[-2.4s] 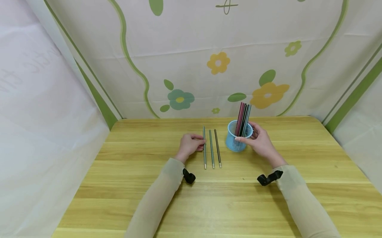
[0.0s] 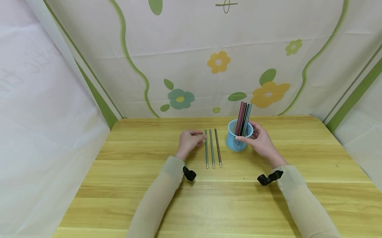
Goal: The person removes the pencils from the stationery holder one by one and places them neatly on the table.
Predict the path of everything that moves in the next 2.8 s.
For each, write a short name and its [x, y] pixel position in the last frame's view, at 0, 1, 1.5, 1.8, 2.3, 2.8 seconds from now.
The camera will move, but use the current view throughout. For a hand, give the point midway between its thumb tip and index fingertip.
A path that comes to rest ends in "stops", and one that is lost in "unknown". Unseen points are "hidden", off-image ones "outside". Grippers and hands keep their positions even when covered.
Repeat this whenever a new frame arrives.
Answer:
left hand: [205, 135] [216, 122] [223, 119] [224, 118] [225, 116] [230, 112]

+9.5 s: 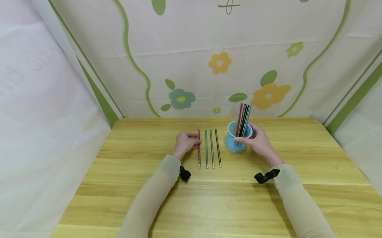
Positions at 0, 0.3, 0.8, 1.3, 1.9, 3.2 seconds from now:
left hand: [200, 139] [200, 139] [199, 138] [200, 129] [210, 124] [237, 114]

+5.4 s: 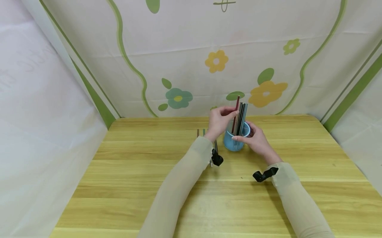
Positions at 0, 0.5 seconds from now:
red pencil: [236, 115] [232, 107]
left hand: [239, 110] [234, 101]

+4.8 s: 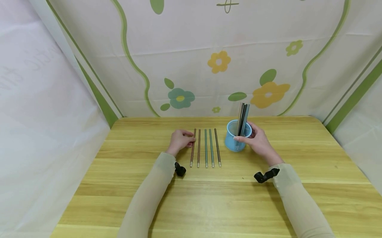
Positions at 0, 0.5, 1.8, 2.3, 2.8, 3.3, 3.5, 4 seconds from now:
left hand: [195, 137] [193, 133] [214, 121] [228, 116] [234, 109] [237, 113] [239, 113] [241, 115]

